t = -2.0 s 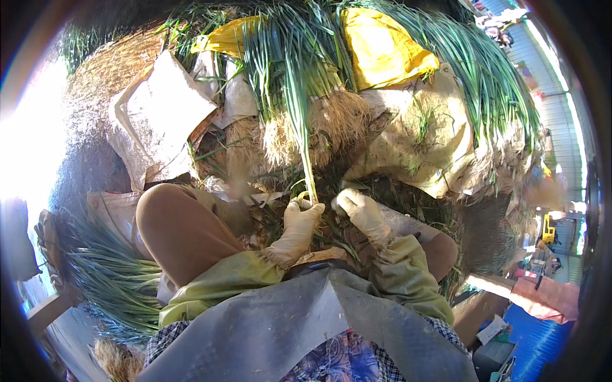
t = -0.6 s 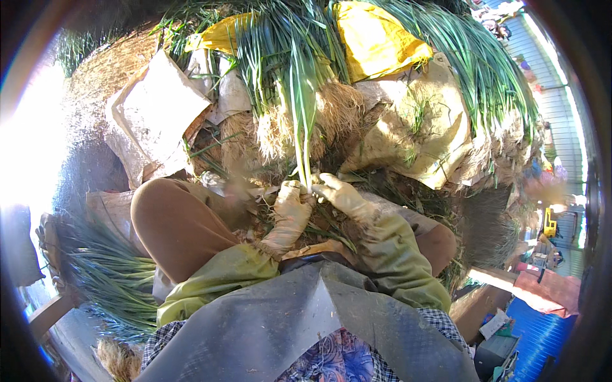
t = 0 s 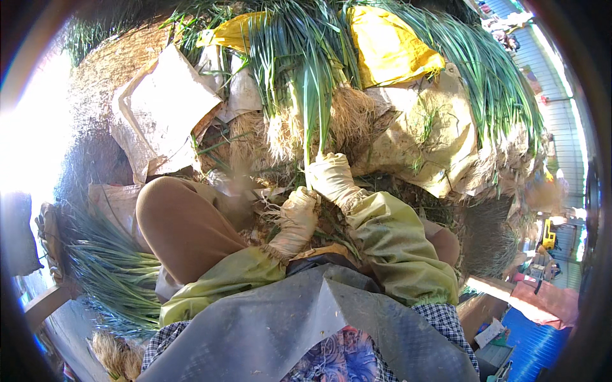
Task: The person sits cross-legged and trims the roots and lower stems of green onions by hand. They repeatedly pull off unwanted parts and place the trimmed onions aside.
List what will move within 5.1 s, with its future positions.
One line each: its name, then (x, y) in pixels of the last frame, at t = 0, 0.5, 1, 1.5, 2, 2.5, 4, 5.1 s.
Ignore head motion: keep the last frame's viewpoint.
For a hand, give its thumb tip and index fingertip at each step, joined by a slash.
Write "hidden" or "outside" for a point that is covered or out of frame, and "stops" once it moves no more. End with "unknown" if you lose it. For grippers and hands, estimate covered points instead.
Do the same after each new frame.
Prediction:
bunch of green onions: (314, 134) (318, 141) (309, 132) (291, 125) (282, 136) (300, 140) (301, 144) (300, 139)
left hand: (313, 211)/(307, 202) (316, 190)/(318, 193) (320, 201)/(323, 199) (314, 191)/(322, 193) (312, 190)/(320, 194) (312, 194)/(317, 192) (310, 192)/(310, 191) (312, 188)/(312, 189)
right hand: (310, 172)/(314, 172) (375, 198)/(371, 196) (319, 174)/(313, 178) (354, 100)/(355, 91) (411, 80)/(404, 82) (326, 171)/(329, 156) (407, 162)/(405, 160) (352, 172)/(347, 169)

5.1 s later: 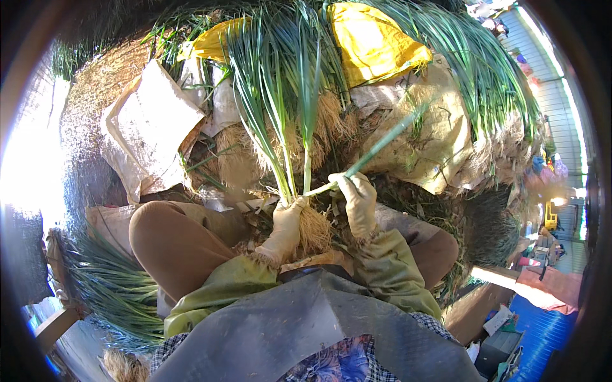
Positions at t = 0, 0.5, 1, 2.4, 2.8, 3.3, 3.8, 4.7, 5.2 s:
bunch of green onions: (287, 148) (288, 147) (285, 151) (286, 147) (285, 147) (284, 145) (284, 147) (289, 146) (268, 138)
long green onion leaf: (375, 150) (428, 178) (425, 161) stops
green onion leaf: hidden hidden hidden hidden (317, 157) (338, 172) (326, 189) (364, 170) hidden
left hand: (303, 197)/(303, 198) (303, 197)/(310, 198) (309, 203)/(317, 203) (306, 201)/(307, 197) (304, 203)/(305, 201) (304, 203)/(306, 203) (303, 202)/(305, 203) (323, 215)/(334, 199) (303, 199)/(320, 194)
right hand: (341, 179)/(336, 176) (429, 166)/(419, 164) (321, 172)/(316, 177) (306, 158)/(305, 151) (319, 154)/(317, 158) (331, 201)/(326, 193) (341, 194)/(333, 202) (391, 193)/(394, 196) (326, 124)/(330, 123)

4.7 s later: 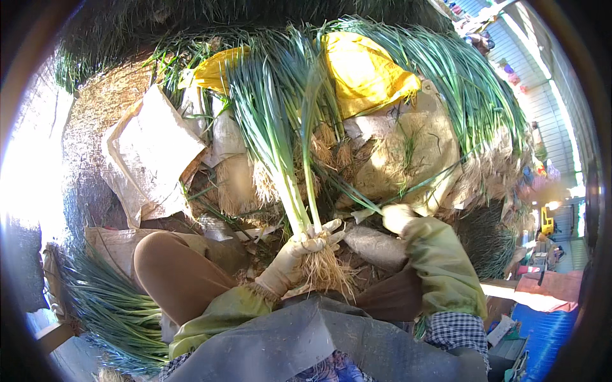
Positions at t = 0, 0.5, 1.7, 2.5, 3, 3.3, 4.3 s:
bunch of green onions: (288, 180) (268, 171) (284, 180) (283, 180) (276, 179) (275, 181) (282, 182)
left hand: (320, 244)/(330, 228) (302, 229)/(317, 224) (310, 234)/(307, 227) (304, 233)/(308, 225) (300, 232)/(300, 225) (302, 232)/(301, 223) (304, 235)/(310, 231)
right hand: (385, 219)/(388, 221) (321, 155)/(325, 154) (312, 173)/(310, 176) (308, 206)/(303, 198) (299, 197)/(306, 197) (299, 196)/(305, 200) (301, 202)/(296, 202)

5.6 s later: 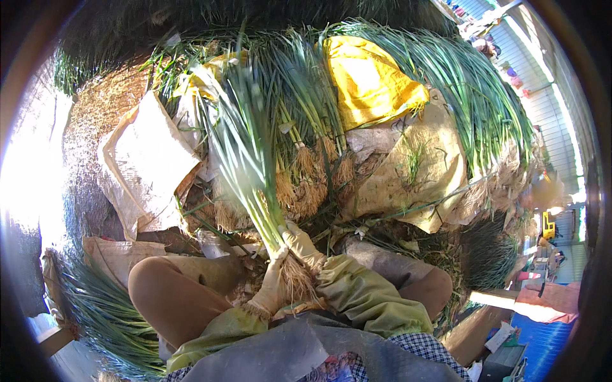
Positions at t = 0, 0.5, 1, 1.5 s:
bunch of green onions: (260, 199) (269, 199) (272, 198) (278, 197)
left hand: (286, 251)/(293, 247) (296, 259)/(316, 244) (286, 248)/(299, 243) (294, 249)/(309, 237)
right hand: (280, 224)/(274, 219) (322, 147)/(327, 145) (307, 243)/(303, 236) (318, 191)/(304, 195)

